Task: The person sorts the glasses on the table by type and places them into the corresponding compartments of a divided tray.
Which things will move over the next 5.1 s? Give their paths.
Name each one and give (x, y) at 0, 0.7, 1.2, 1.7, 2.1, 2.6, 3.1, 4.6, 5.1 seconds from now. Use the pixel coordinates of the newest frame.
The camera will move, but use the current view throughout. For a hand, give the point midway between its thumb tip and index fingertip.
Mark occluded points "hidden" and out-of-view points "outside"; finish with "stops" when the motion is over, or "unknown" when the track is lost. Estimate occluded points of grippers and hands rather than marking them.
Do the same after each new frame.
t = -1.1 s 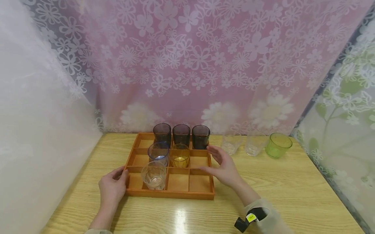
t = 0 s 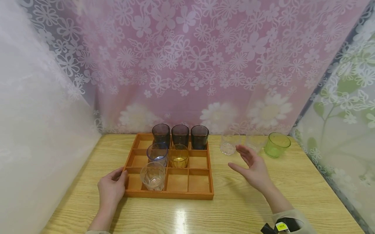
green glass: (277, 145) (277, 145) (277, 145) (277, 145) (277, 145) (276, 144) (275, 144) (287, 155) (277, 151)
right hand: (237, 155) (254, 154) (270, 153) (281, 152) (287, 151) (284, 144) (282, 142) (291, 151) (280, 149)

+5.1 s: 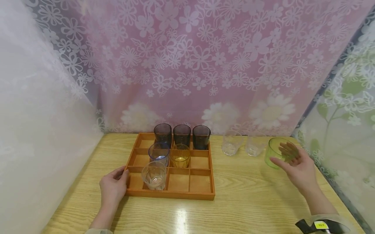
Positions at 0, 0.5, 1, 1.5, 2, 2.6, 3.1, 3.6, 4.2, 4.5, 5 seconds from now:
green glass: (278, 153) (263, 151) (248, 148) (229, 148) (214, 149) (203, 152) (202, 155) stops
right hand: (282, 150) (265, 149) (249, 146) (230, 147) (215, 148) (205, 150) (205, 153) (205, 154) (209, 155) (214, 155) (225, 156)

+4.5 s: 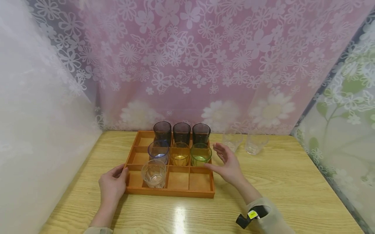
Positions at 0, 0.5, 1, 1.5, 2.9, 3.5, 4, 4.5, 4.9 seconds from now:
clear faceted glass: (232, 142) (232, 142) (232, 142) (232, 142) (232, 143) (233, 142) (235, 144) (236, 147) (234, 153)
right hand: (214, 154) (225, 154) (237, 154) (244, 152) (235, 138) (234, 137) (235, 138) (236, 144) (234, 149)

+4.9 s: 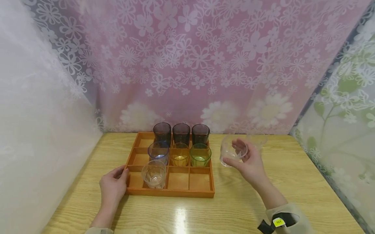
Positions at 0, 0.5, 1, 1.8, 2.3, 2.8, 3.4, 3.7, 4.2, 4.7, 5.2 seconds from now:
clear faceted glass: (233, 152) (220, 159) (202, 163) (179, 172) (179, 175) stops
right hand: (233, 149) (220, 157) (201, 162) (179, 171) (179, 174) (181, 175) (184, 174) (188, 173) (211, 164) (241, 155) (261, 143)

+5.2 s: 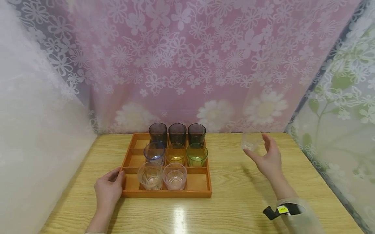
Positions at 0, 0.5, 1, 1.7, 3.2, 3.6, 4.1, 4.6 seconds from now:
clear faceted glass: (251, 142) (251, 143) (250, 142) (245, 147) (203, 168) (200, 172) (199, 176) (199, 177)
right hand: (257, 141) (258, 136) (256, 134) (248, 138) (207, 165) (203, 170) (201, 175) (202, 175)

